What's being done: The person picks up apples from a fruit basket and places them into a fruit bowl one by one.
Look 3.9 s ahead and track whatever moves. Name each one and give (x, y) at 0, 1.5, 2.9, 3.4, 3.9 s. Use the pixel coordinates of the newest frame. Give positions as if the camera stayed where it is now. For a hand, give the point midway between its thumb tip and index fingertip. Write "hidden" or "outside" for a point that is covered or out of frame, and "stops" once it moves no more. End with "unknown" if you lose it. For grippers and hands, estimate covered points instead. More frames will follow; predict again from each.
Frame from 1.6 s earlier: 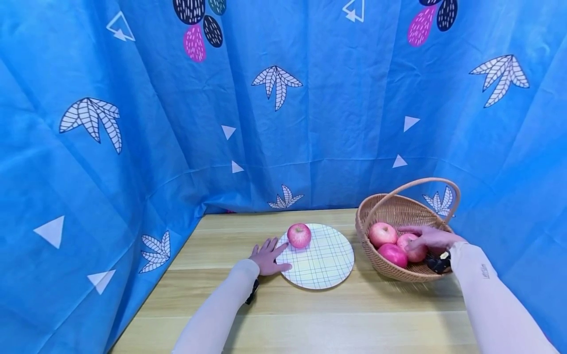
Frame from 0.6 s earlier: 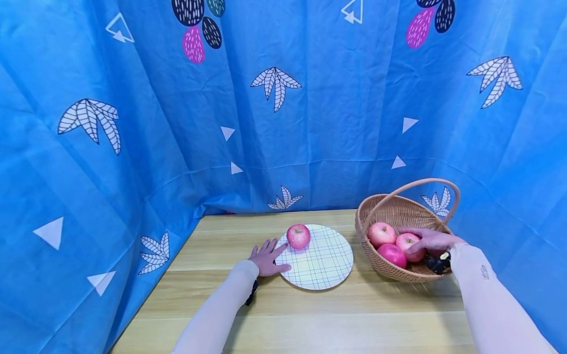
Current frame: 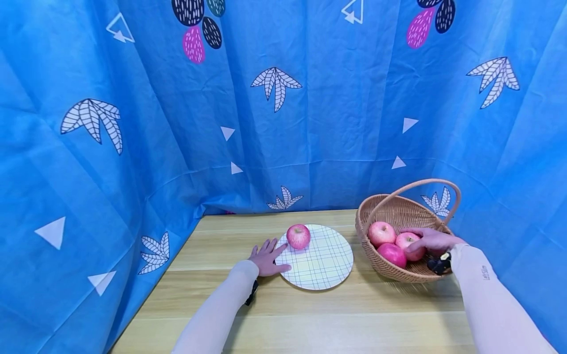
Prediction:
pink apple: (409, 246) (406, 232) (409, 230) (405, 233) (395, 236)
right hand: (400, 243) (400, 227) (404, 225) (399, 228) (388, 230)

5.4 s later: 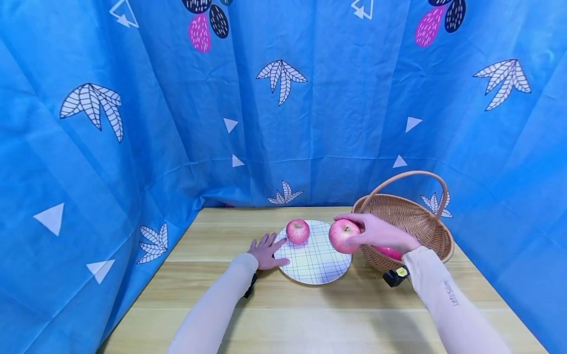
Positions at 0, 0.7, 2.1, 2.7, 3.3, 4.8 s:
pink apple: (345, 236) (330, 225) (326, 224) (327, 228) (323, 227) (321, 227)
right hand: (336, 232) (321, 218) (321, 218) (323, 222) (320, 221) (318, 220)

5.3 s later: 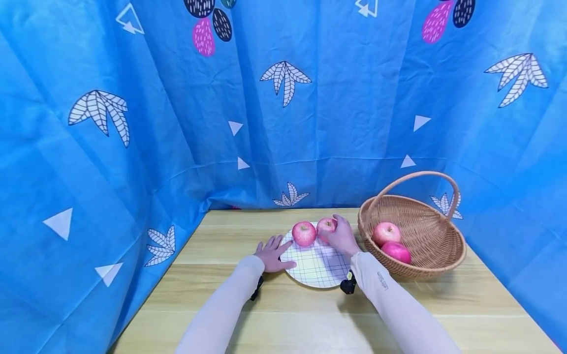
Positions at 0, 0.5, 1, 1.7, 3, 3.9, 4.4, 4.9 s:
right hand: (324, 223) (324, 223) (326, 227) (344, 227) (383, 221) (391, 214) (396, 215) (397, 219)

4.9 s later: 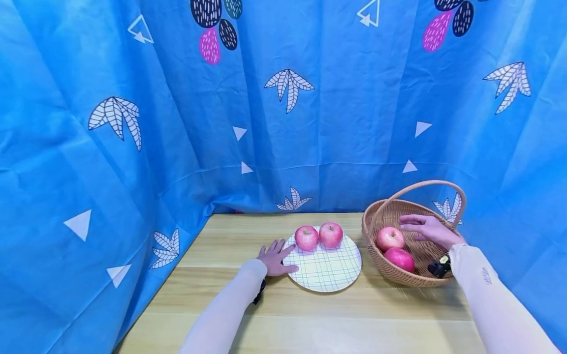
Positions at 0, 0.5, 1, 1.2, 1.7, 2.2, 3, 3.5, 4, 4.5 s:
right hand: (399, 223) (397, 228) (394, 232) (392, 232) (393, 230) (394, 233) stops

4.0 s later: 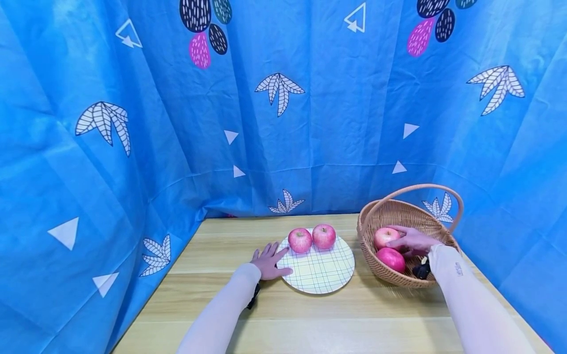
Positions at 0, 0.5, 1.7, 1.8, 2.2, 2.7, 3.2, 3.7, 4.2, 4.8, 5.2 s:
pink apple: (387, 240) (388, 239) (390, 235) (390, 235) (391, 234) (392, 229) (395, 228) (395, 229) (393, 232) (382, 239) (369, 244)
right hand: (383, 238) (384, 236) (386, 233) (386, 232) (388, 231) (389, 225) (393, 223) (393, 224) (390, 227) (379, 235) (366, 241)

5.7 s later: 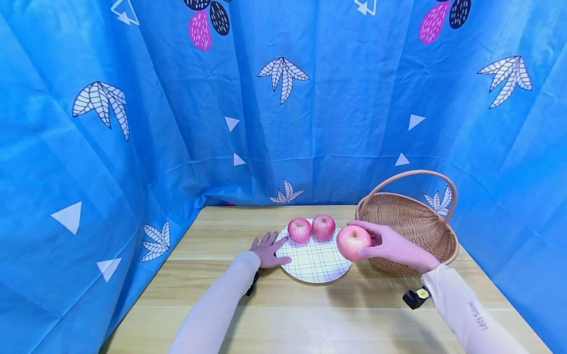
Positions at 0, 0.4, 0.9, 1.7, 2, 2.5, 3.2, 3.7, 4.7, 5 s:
pink apple: (353, 243) (343, 246) (333, 246) (320, 249) (314, 249) (310, 251) (307, 252) stops
right hand: (350, 240) (338, 244) (326, 245) (315, 245) (309, 247) (304, 249) (301, 250) (299, 249) (303, 249) (307, 248)

